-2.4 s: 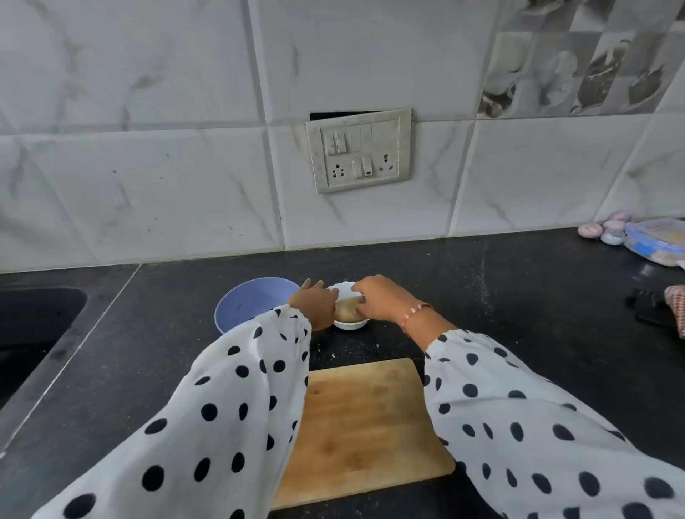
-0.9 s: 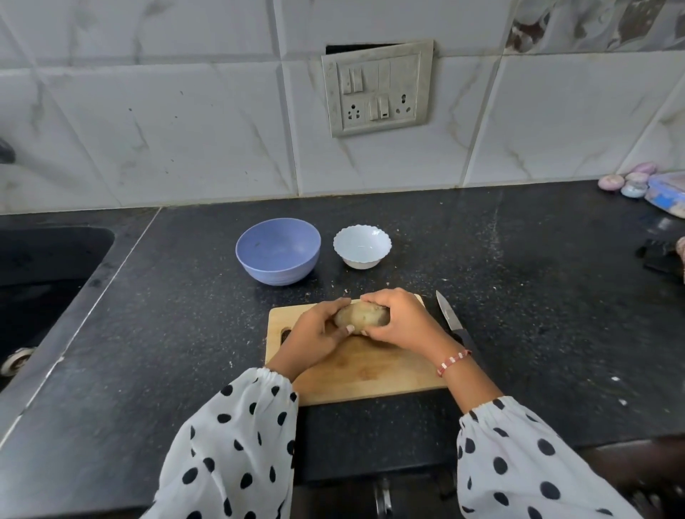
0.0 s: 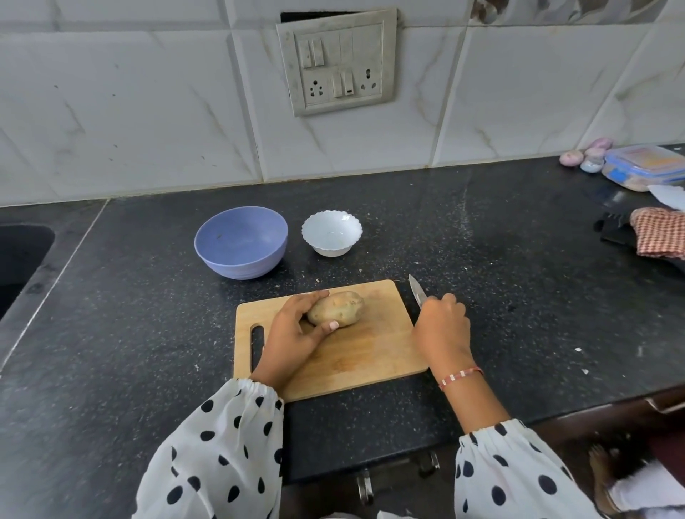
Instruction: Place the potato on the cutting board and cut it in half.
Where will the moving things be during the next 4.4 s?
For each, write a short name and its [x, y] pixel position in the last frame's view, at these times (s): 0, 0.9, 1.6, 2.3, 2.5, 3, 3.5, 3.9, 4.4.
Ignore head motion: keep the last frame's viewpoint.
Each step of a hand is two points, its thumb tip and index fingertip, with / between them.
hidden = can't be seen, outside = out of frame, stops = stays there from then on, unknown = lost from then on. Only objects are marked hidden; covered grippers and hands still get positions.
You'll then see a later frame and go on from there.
potato: [336, 309] [320, 308] stops
small knife with dark handle: [421, 296] [349, 287] [347, 306] [354, 303] [354, 303] [345, 306] [336, 310] stops
left hand: [337, 322]/[329, 289] [324, 321]/[314, 290] [330, 320]/[314, 301] [331, 324]/[313, 283] stops
right hand: [424, 308]/[432, 297] [350, 297]/[343, 295] [347, 314]/[345, 318] [353, 310]/[345, 323] [351, 308]/[352, 327] [346, 309]/[344, 322] [338, 310]/[342, 321] [335, 309]/[339, 315] [335, 313]/[338, 317]

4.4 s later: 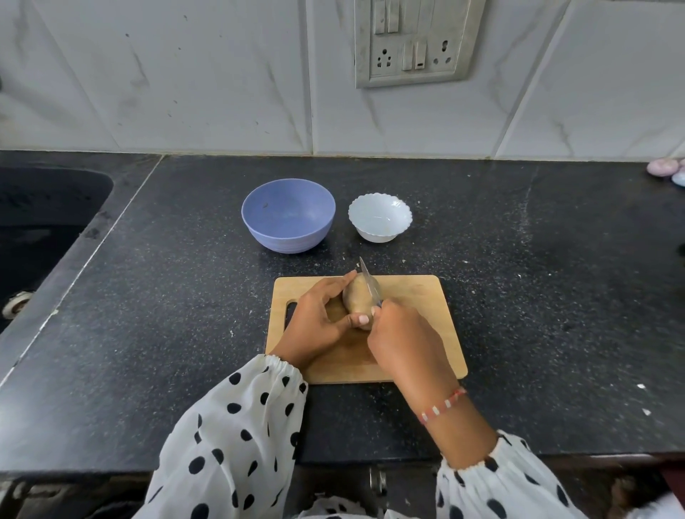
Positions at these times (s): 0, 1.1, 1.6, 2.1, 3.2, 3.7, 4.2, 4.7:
small knife with dark handle: [377, 299] [384, 341] [382, 339] [378, 320] [397, 306] [389, 298] [379, 290] [377, 276]
left hand: [369, 318]/[354, 269] [365, 322]/[356, 269] [369, 319]/[355, 271] [365, 316]/[355, 268] [380, 328]/[365, 269] [381, 325]/[363, 267] [378, 321]/[361, 269] [385, 324]/[364, 270]
right hand: [376, 303]/[377, 307] [382, 345]/[385, 351] [380, 347]/[385, 357] [375, 323]/[377, 340] [397, 304]/[390, 308] [390, 296]/[387, 309] [372, 304]/[379, 301] [377, 294]/[384, 286]

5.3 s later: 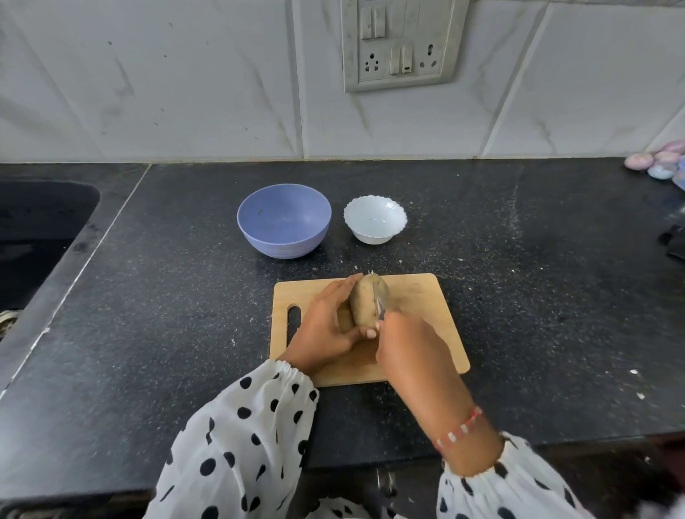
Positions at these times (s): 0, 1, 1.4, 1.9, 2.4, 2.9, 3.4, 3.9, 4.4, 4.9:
potato: [368, 302] [379, 303] [377, 302] [378, 300] [373, 300] [378, 301] [368, 296] [365, 287] stops
small knife with dark handle: [380, 308] [390, 313] [390, 315] [400, 312] [394, 306] [415, 290] [437, 250] [408, 321] [403, 315] [393, 324]
left hand: [377, 331]/[359, 272] [387, 333]/[370, 276] [392, 333]/[373, 269] [393, 330]/[371, 268] [392, 334]/[369, 266] [391, 329]/[371, 266] [382, 322]/[359, 263] [382, 311]/[360, 254] stops
right hand: [379, 317]/[383, 316] [387, 319]/[389, 328] [388, 322]/[392, 329] [398, 316]/[403, 327] [391, 307]/[397, 321] [409, 282]/[411, 294] [428, 240]/[423, 255] [417, 322]/[408, 327] [411, 316]/[407, 320] [404, 335]/[400, 336]

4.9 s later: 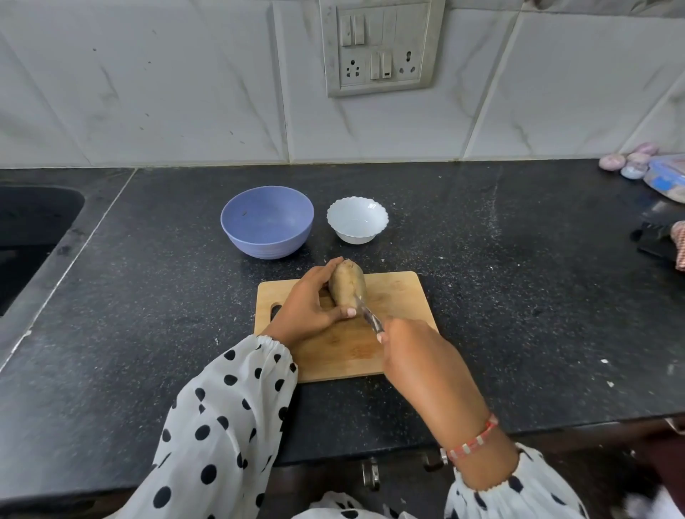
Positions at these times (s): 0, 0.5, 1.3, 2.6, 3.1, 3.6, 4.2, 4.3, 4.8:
potato: [347, 287] [349, 287] [357, 286] [356, 289] [352, 274] [353, 274] [340, 269] stops
small knife with dark handle: [371, 319] [363, 323] [367, 327] [377, 315] [362, 309] [364, 302] [354, 297] [354, 297] [358, 292]
left hand: [359, 308]/[342, 254] [349, 278]/[346, 253] [362, 271]/[363, 254] [360, 300]/[352, 262] [357, 276]/[347, 261] [357, 265]/[354, 260] [344, 257]/[339, 263] [347, 262]/[341, 252] [341, 263]/[338, 252]
right hand: [381, 329]/[379, 331] [371, 337]/[369, 309] [368, 338]/[373, 310] [378, 316]/[377, 318] [360, 320]/[366, 291] [366, 302]/[365, 288] [352, 343]/[358, 315] [350, 337]/[358, 312] [362, 301]/[355, 276]

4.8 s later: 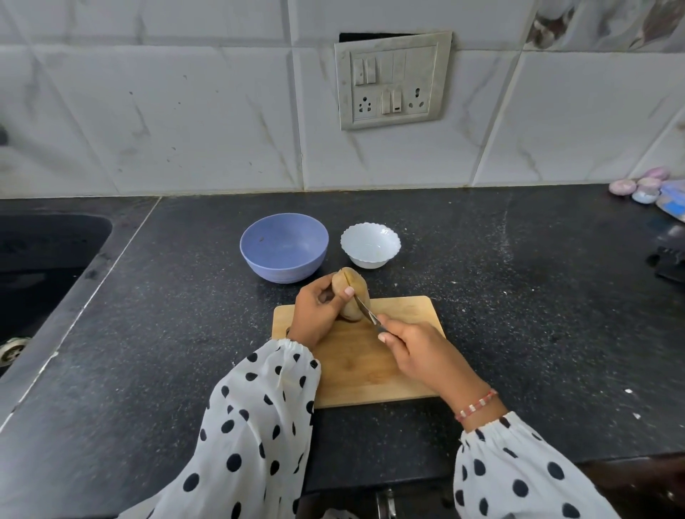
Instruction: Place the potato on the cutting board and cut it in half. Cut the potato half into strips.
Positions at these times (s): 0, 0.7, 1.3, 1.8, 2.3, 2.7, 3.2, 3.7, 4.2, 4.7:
potato: [351, 293] [352, 292] [354, 288] [346, 294] [340, 307] [340, 312] [353, 313] [349, 313] [348, 314] [356, 318]
potato half: hidden hidden hidden [400, 285] [400, 285] [400, 285] [400, 285] [393, 278] [399, 309] [391, 320]
small knife with dark handle: [372, 317] [361, 310] [364, 311] [370, 310] [370, 322] [393, 311] [417, 280] [406, 270] [414, 296] [406, 300]
left hand: [355, 288]/[352, 277] [340, 267]/[349, 274] [358, 281]/[350, 274] [350, 294]/[347, 276] [334, 301]/[337, 285] [327, 301]/[328, 275] [339, 300]/[340, 275] [354, 329]/[353, 285] [357, 341]/[348, 284] [358, 348]/[360, 285]
right hand: [377, 326]/[369, 301] [366, 354]/[369, 323] [363, 314]/[367, 289] [375, 316]/[373, 295] [373, 327]/[372, 304] [388, 322]/[398, 338] [401, 295]/[411, 289] [389, 293]/[407, 279] [392, 322]/[414, 309] [401, 310]/[405, 304]

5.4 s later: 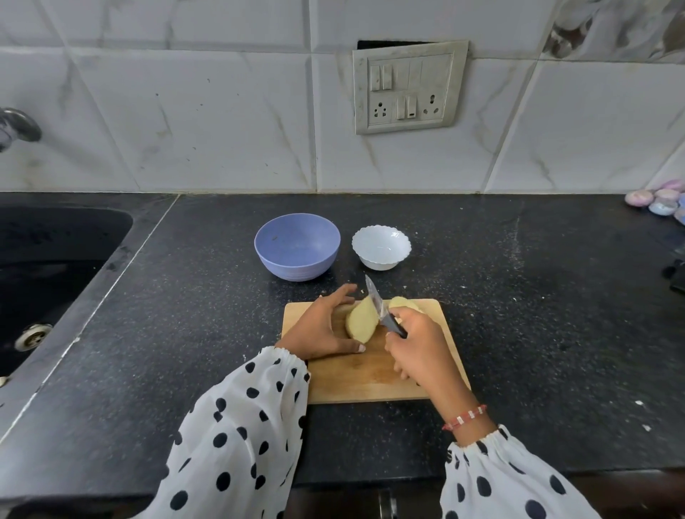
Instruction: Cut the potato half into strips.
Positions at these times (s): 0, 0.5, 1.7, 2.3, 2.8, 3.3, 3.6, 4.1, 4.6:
small knife with dark handle: [385, 315] [398, 319] [372, 314] [371, 319] [380, 327] [384, 340] [380, 349] [378, 351] [369, 350]
left hand: [366, 349]/[359, 287] [374, 350]/[384, 286] [377, 337]/[353, 281] [371, 335]/[349, 282] [376, 342]/[351, 284] [362, 310]/[357, 292] [348, 303]/[347, 289] stops
right hand: [392, 330]/[382, 310] [404, 332]/[399, 307] [377, 316]/[374, 322] [372, 325]/[374, 321] [380, 328]/[384, 325] [389, 346]/[386, 340] [383, 358]/[381, 357] [380, 365]/[381, 357] [375, 375]/[375, 333]

